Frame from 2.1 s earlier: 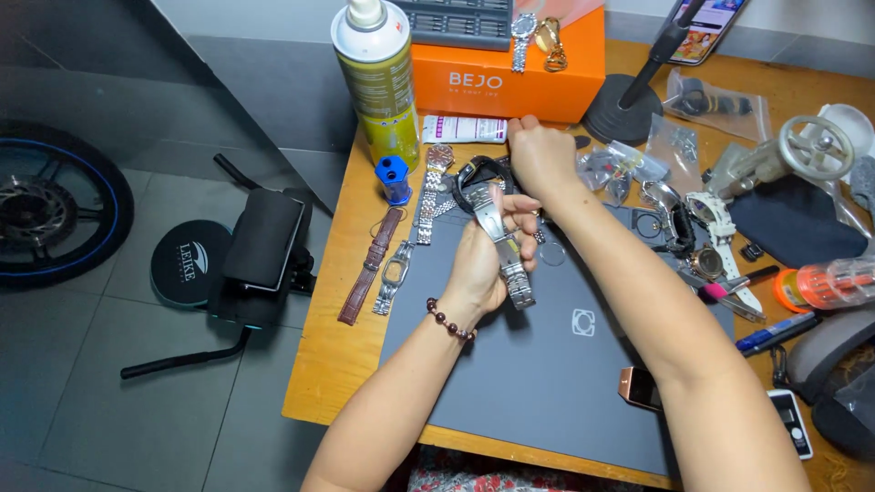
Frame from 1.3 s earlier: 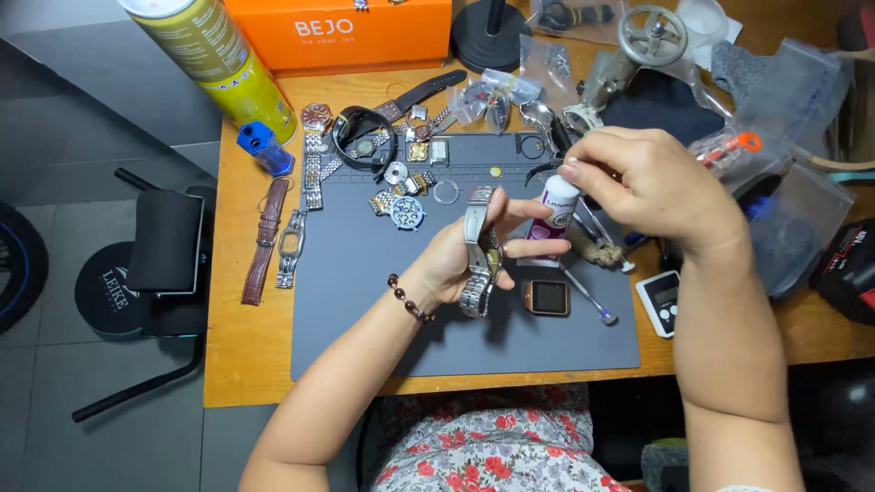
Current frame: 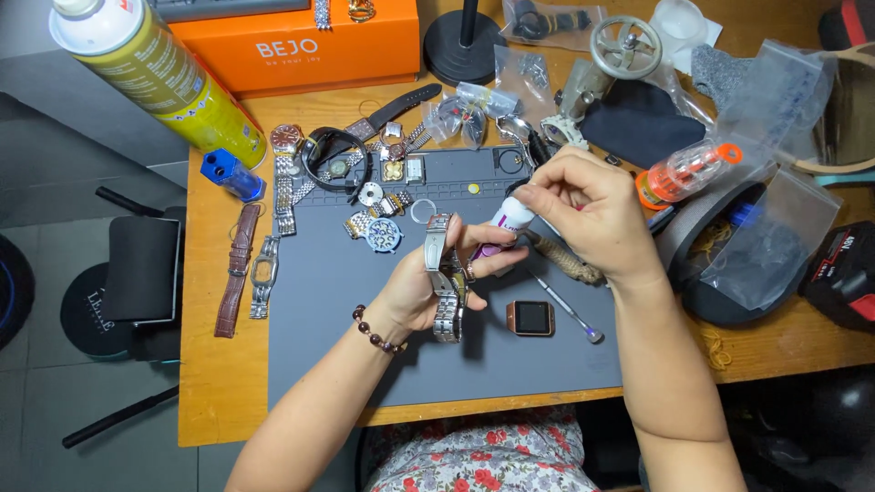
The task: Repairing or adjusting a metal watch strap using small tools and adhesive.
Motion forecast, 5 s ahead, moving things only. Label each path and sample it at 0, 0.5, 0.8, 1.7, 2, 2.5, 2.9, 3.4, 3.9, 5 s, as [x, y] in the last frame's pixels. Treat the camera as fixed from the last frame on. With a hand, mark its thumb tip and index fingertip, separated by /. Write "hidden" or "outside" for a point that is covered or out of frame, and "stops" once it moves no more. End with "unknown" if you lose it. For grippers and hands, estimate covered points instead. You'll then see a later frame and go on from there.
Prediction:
silver metal-bracelet watch with gold case: [446, 277] [445, 276] [446, 276] [436, 275] [428, 260] [418, 247] [424, 243] stops
white and purple glue tube: [500, 230] [502, 226] [504, 224] [497, 227] [522, 69] [375, 56] [385, 69] [390, 70] [401, 82] [406, 79]
small white glue cap: hidden hidden hidden [526, 187] outside [386, 9] [389, 25] [384, 16] [391, 19] [397, 16]
left hand: [453, 217]/[508, 235] [451, 215]/[505, 236] [450, 215]/[503, 234] [440, 212]/[484, 230] [425, 209]/[464, 207] [409, 213]/[426, 204] [418, 210]/[435, 205] [418, 209]/[439, 205] stops
right hand: [521, 191]/[528, 196] [528, 186]/[534, 174] [529, 188]/[530, 174] [506, 220]/[502, 200] [543, 37]/[548, 2] [377, 49]/[374, 21] [384, 57]/[388, 42] [380, 51]/[403, 46] [391, 61]/[411, 48] [398, 57]/[411, 45]

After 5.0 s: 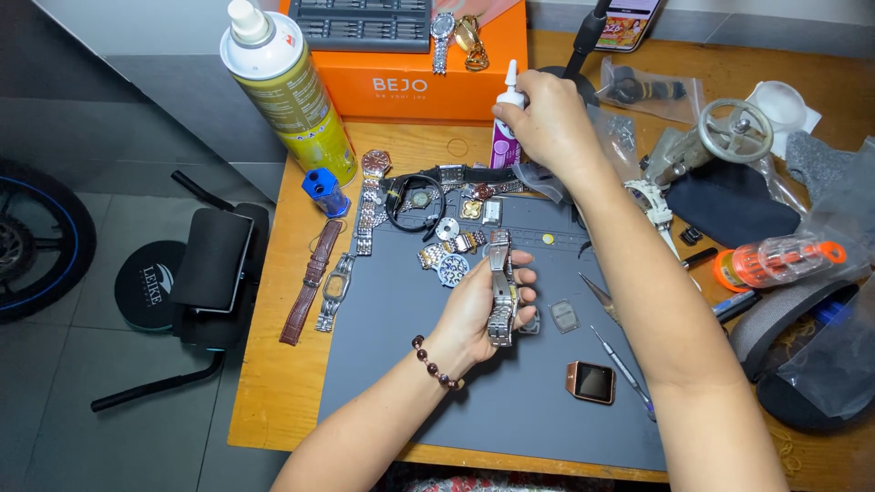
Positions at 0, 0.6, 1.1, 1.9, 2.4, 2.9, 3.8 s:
silver metal-bracelet watch with gold case: [502, 290] [504, 290] [506, 292] [528, 141] [530, 141] [531, 140] [577, 312]
small white glue cap: [511, 72] [524, 64] [518, 62] [513, 69] [519, 50] [523, 38] [667, 330]
left hand: [503, 254]/[524, 256] [504, 256]/[526, 257] [507, 257]/[530, 259] [523, 136]/[522, 124] [524, 133]/[522, 126] [526, 132]/[521, 130] [580, 267]/[594, 241]
right hand: [504, 109]/[518, 99] [509, 99]/[533, 81] [514, 69]/[517, 73] [515, 64]/[530, 62] [523, 55]/[531, 57] [522, 42]/[532, 47] [678, 328]/[651, 326]

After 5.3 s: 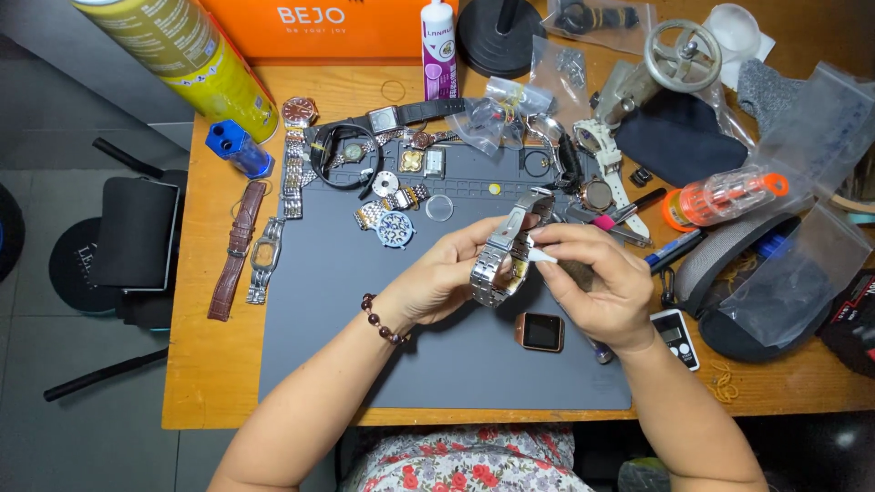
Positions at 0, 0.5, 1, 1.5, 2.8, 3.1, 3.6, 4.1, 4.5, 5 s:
small white glue cap: [541, 256] [519, 259] [515, 260] [516, 258] hidden hidden hidden [534, 262] stops
right hand: [536, 259]/[547, 250] [518, 262]/[519, 253] [510, 258]/[512, 252] [512, 255]/[512, 250] [512, 250]/[514, 247] [517, 250]/[519, 249] [522, 253]/[521, 252] [527, 256]/[526, 255] stops

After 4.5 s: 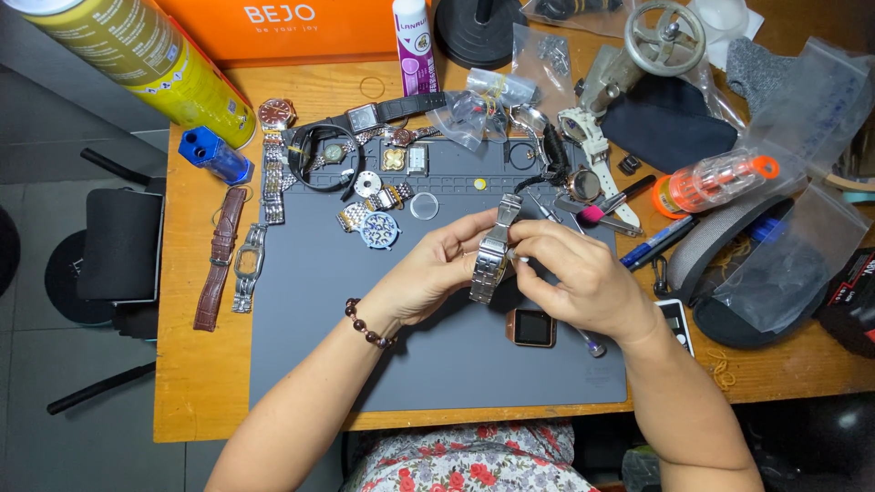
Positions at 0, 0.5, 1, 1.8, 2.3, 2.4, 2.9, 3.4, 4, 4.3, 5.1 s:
silver metal-bracelet watch with gold case: [492, 253] [493, 254] [489, 251] [489, 250] [491, 252] [492, 252] [499, 254] [488, 245] [439, 196] [406, 195] [399, 189]
small white glue cap: [524, 260] [524, 260] hidden hidden [522, 258] [523, 258] [521, 260] [518, 263] [470, 13] outside outside
left hand: [488, 259]/[501, 214] [489, 259]/[501, 215] [483, 253]/[496, 212] [486, 254]/[499, 212] [488, 259]/[501, 210] [489, 259]/[501, 210] [498, 271]/[499, 212] [482, 246]/[490, 194] [437, 218]/[442, 151] [403, 207]/[405, 147] [394, 208]/[395, 140]
right hand: [516, 255]/[514, 254] [516, 256]/[514, 256] [509, 249]/[501, 242] [503, 248]/[504, 245] [513, 254]/[515, 250] [513, 255]/[515, 252] [514, 257]/[512, 253] [513, 265]/[517, 262] [483, 8]/outside outside outside

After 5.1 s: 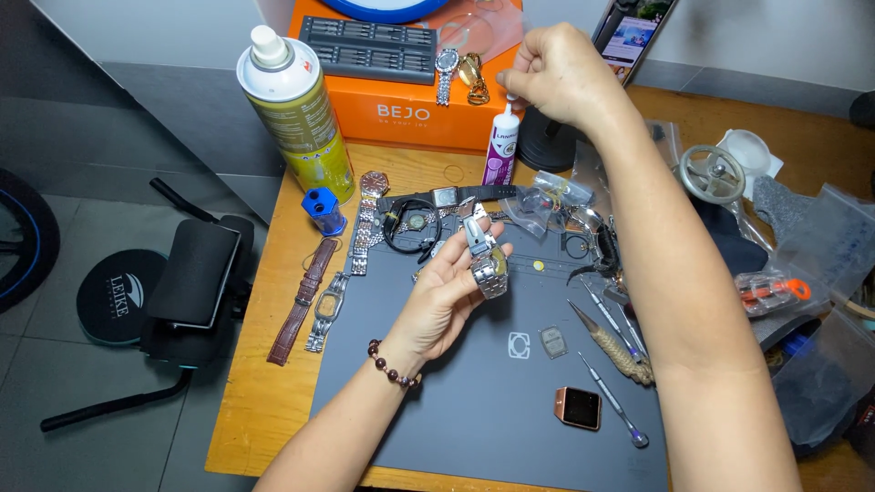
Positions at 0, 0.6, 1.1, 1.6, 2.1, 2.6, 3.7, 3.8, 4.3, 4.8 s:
silver metal-bracelet watch with gold case: [487, 258] [488, 260] [499, 267] [537, 306] [540, 311] [546, 319] [554, 321] [555, 326] [536, 308] [526, 348]
small white glue cap: [511, 94] [508, 101] [581, 152] [589, 313] [575, 321] [577, 324] [586, 332] [587, 328] [559, 314] [609, 302]
left hand: [485, 274]/[486, 218] [487, 276]/[489, 218] [500, 299]/[501, 227] [555, 363]/[533, 267] [566, 362]/[539, 276] [564, 362]/[551, 286] [565, 356]/[563, 294] [560, 356]/[563, 296] [557, 340]/[524, 259] [527, 331]/[535, 320]
right hand: [511, 80]/[522, 84] [510, 84]/[520, 93] [592, 134]/[599, 137] [581, 324]/[583, 303] [574, 328]/[578, 324] [578, 331]/[583, 334] [587, 335]/[591, 344] [588, 331]/[590, 339] [569, 318]/[565, 311] [625, 302]/[623, 294]

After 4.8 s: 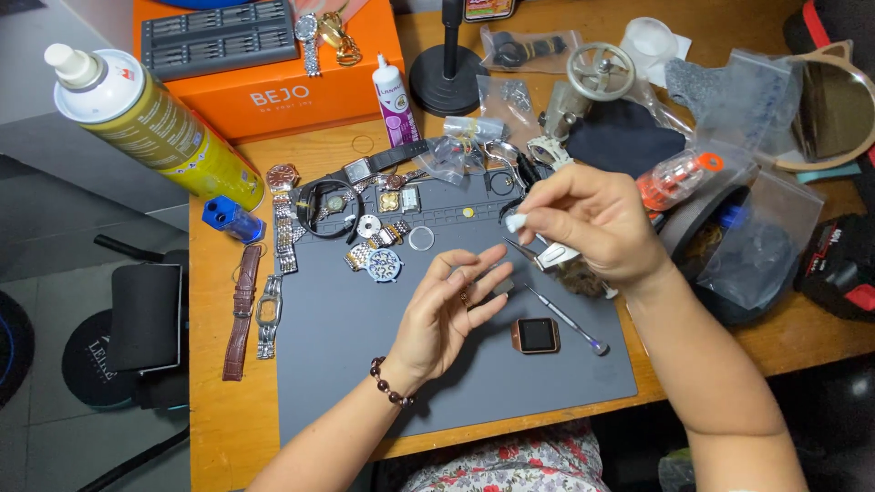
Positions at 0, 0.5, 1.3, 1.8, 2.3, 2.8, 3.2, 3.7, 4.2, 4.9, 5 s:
silver metal-bracelet watch with gold case: [462, 290] [504, 332] [435, 255] [430, 252] [437, 250] [406, 294] [406, 298] [409, 301] [414, 300] [419, 301] [420, 303]
small white glue cap: [515, 221] [476, 298] [442, 282] [445, 276] [479, 305] [441, 301] [430, 299] [429, 297] [431, 299] [435, 300] [441, 305]
left hand: [456, 273]/[467, 261] [489, 319]/[508, 322] [418, 238]/[447, 217] [410, 239]/[434, 204] [434, 263]/[457, 233] [390, 264]/[427, 257] [395, 290]/[426, 263] [413, 306]/[436, 268] [420, 313]/[444, 270] [428, 309]/[446, 273] [429, 307]/[447, 274]
right hand: [530, 217]/[527, 210] [484, 287]/[474, 277] [446, 293]/[446, 286] [451, 282]/[451, 278] [489, 305]/[492, 298] [439, 309]/[445, 305] [438, 308]/[439, 313] [438, 306]/[435, 309] [438, 309]/[442, 314] stops

